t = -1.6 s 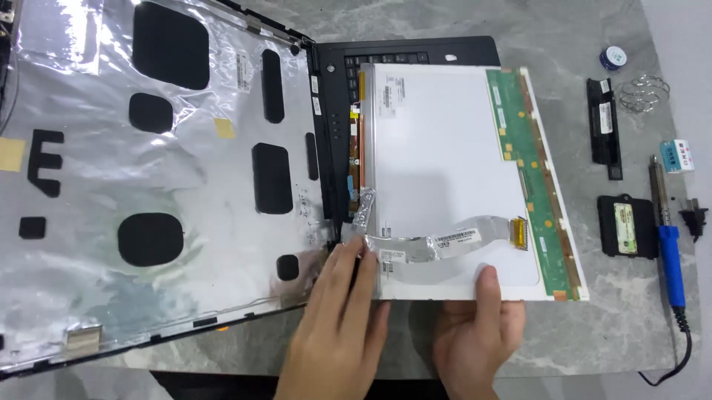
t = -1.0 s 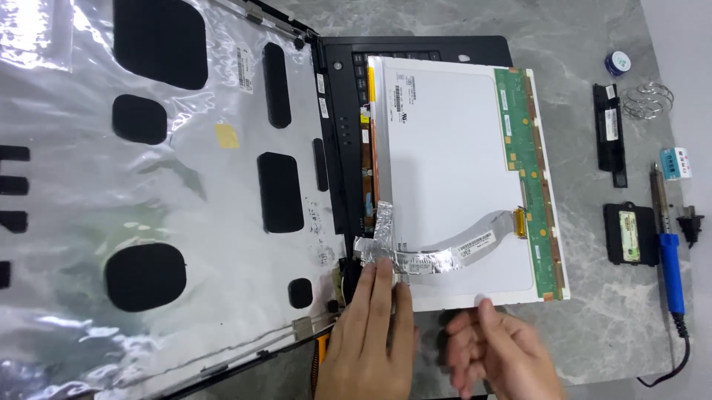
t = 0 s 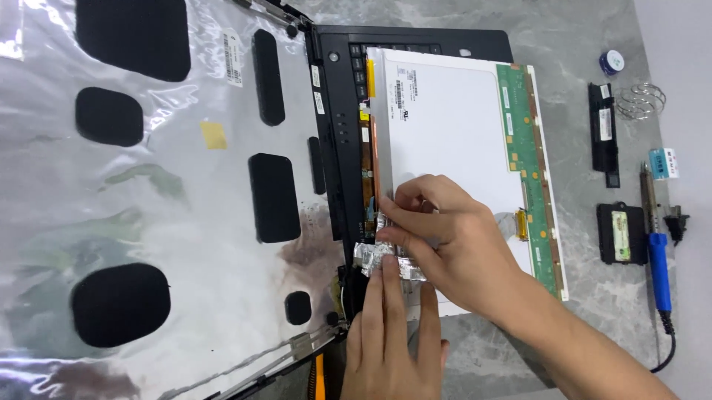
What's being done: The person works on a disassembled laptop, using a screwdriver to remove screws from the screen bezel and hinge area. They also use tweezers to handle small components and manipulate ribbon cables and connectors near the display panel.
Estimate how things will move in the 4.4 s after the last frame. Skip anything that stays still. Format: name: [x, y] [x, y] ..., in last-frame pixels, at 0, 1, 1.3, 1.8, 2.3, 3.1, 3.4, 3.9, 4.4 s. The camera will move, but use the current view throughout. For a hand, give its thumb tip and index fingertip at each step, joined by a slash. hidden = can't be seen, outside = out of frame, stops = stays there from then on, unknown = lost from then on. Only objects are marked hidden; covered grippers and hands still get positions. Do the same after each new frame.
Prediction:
orange and black screwdriver: [318, 378] [318, 378] [311, 377] hidden hidden [328, 199] [331, 199] [334, 201] [338, 202]
foil-wrapped ribbon cable: [403, 264] [398, 270] [399, 270] [402, 266] [405, 265] [388, 260] stops
left hand: [435, 321]/[428, 289] [353, 396]/[317, 367] [307, 382]/[312, 352] outside/[154, 393] unknown
right hand: [386, 230]/[375, 201] [377, 210]/[371, 208] [380, 211]/[375, 209] [382, 206]/[376, 206] [384, 206]/[376, 203] [370, 207]/[367, 202] stops

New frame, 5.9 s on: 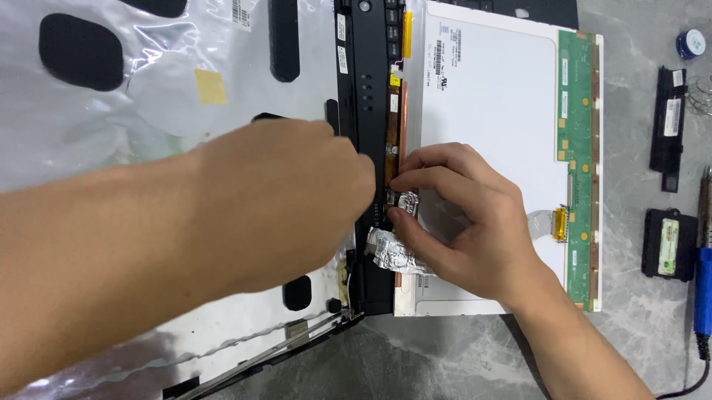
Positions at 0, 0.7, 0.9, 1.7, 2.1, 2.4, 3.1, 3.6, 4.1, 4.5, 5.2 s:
left hand: [298, 211]/[306, 223] [297, 187]/[317, 198] [301, 187]/[323, 193] [302, 184]/[322, 196] [305, 183]/[313, 202] [301, 177]/[315, 199] [307, 191]/[297, 217] [332, 196]/[335, 201] stops
right hand: [392, 210]/[393, 186] [392, 211]/[394, 190] [392, 211]/[393, 188] [393, 213]/[390, 193] [397, 214]/[392, 197] [397, 214]/[393, 198] [396, 215]/[392, 197] [403, 215]/[393, 197] stops

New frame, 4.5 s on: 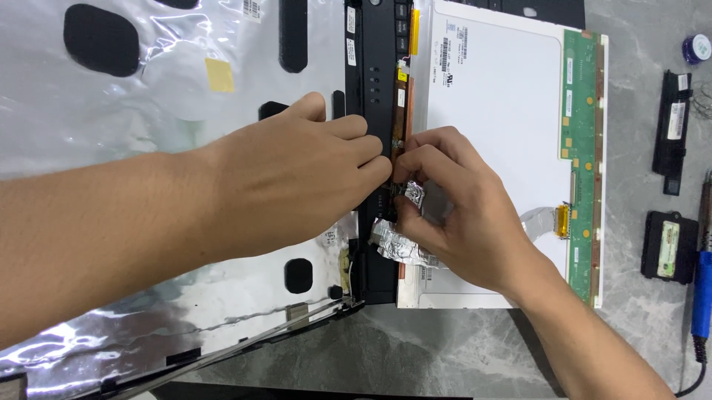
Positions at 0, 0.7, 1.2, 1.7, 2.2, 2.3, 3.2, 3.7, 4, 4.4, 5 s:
orange and black screwdriver: hidden hidden hidden hidden [346, 362] [400, 297] [406, 239] [407, 237] stops
foil-wrapped ribbon cable: [416, 251] [417, 251] [417, 250] [419, 249] [430, 249] [436, 250] [441, 251] stops
left hand: [332, 179]/[337, 187] [335, 177]/[337, 189] [331, 177]/[339, 187] [323, 170]/[335, 170] [344, 269]/[360, 237] [397, 292]/[398, 247] [414, 244]/[393, 234] [414, 243]/[391, 231] [415, 240]/[392, 231] [418, 241]/[393, 226] [421, 242]/[393, 229]
right hand: [408, 201]/[397, 183] [405, 200]/[399, 183] [412, 198]/[406, 184] [420, 182]/[401, 174] [429, 174]/[408, 169] [433, 173]/[413, 170] [436, 175]/[419, 177] stops

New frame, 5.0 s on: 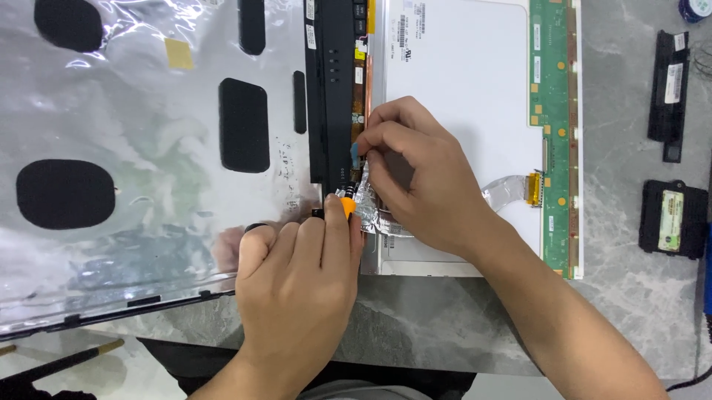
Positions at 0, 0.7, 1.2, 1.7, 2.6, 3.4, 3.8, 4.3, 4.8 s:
white LCD panel with green circuit strip: [476, 130] [476, 130] [476, 130] [458, 142] [443, 120] [440, 224] [402, 257] [410, 268] [460, 224]
open black laptop with foil-lined lid: [311, 110] [311, 110] [311, 110] [303, 113] [293, 112] [399, 87] [431, 114] [463, 127] [495, 107]
orange and black screwdriver: [348, 208] [349, 209] [342, 289] [365, 348] [337, 315] [300, 270] [290, 244] [291, 235] [590, 250]
foil-wrapped ribbon cable: [386, 223] [387, 225] [414, 224] [414, 224] [401, 212] [356, 240] [324, 252] [323, 247] [324, 203]
left hand: [356, 214]/[332, 204] [355, 215]/[334, 205] [372, 298]/[349, 277] [384, 356]/[387, 344] [335, 323]/[360, 317] [304, 286]/[321, 277] [291, 262]/[304, 255] [290, 247]/[300, 238] [596, 259]/[557, 224]
right hand: [376, 153]/[357, 155] [378, 152]/[359, 158] [464, 36]/outside [462, 26]/outside outside [600, 188]/[657, 242] [563, 281]/[585, 335] [546, 316]/[594, 385] [646, 279]/[620, 227]

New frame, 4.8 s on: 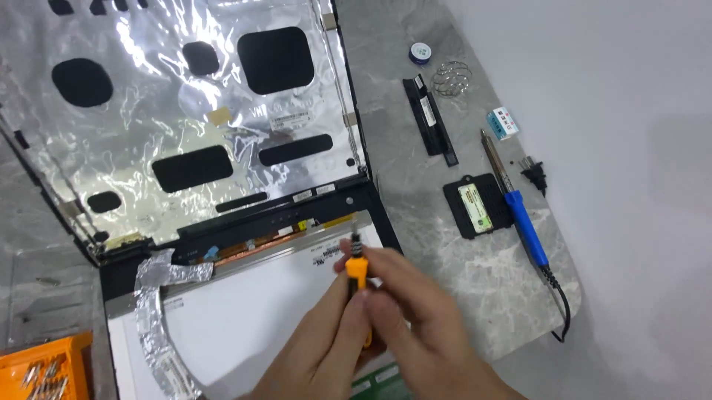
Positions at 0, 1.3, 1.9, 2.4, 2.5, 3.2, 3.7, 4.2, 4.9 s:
open black laptop with foil-lined lid: [239, 214] [222, 189] [216, 197] [213, 200] [213, 199] [209, 204] stops
orange and black screwdriver: [358, 283] [408, 185] [400, 193] [392, 190] [389, 188] [394, 181] [370, 180] [385, 178] [374, 180]
left hand: [354, 292]/[351, 266] [346, 137]/[347, 155] [345, 138]/[348, 155] [343, 137]/[348, 157] [343, 138]/[347, 159] [350, 140]/[348, 161] [350, 142]/[346, 163] [347, 143]/[345, 165] [342, 141]/[342, 166]
right hand: [386, 292]/[371, 257] [410, 176]/[407, 179] [398, 189]/[401, 185] [382, 192]/[393, 181] [380, 191]/[390, 180] [387, 189]/[399, 174] [370, 193]/[368, 183] [388, 190]/[386, 176] [377, 189]/[370, 183]

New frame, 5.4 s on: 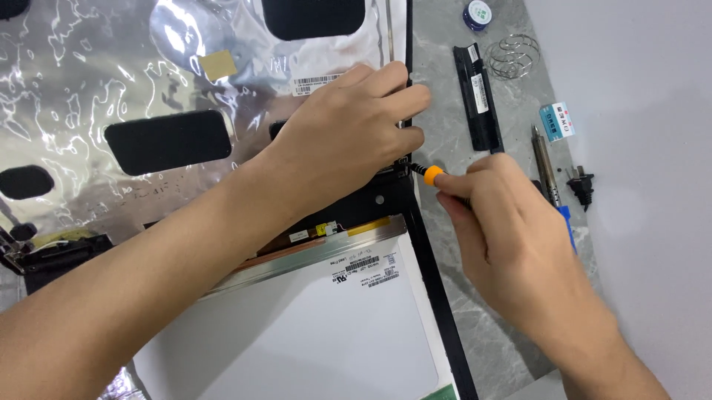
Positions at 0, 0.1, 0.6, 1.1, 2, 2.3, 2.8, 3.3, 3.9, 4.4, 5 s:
left hand: [386, 122]/[383, 150] [387, 123]/[385, 150] [383, 118]/[380, 154] [381, 118]/[378, 153] [381, 117]/[375, 152] [384, 118]/[381, 150] [384, 122]/[382, 151] [387, 122]/[377, 152] [381, 120]/[376, 152] [383, 117]/[380, 149] [376, 110]/[380, 148]
right hand: [450, 197]/[443, 184] [446, 201]/[438, 178] [444, 201]/[435, 180] [433, 194]/[431, 177] [442, 193]/[442, 168] [440, 194]/[453, 148] [433, 202]/[458, 149] [430, 202]/[444, 156] [431, 194]/[445, 148] [428, 199]/[436, 146] [441, 187]/[447, 153]

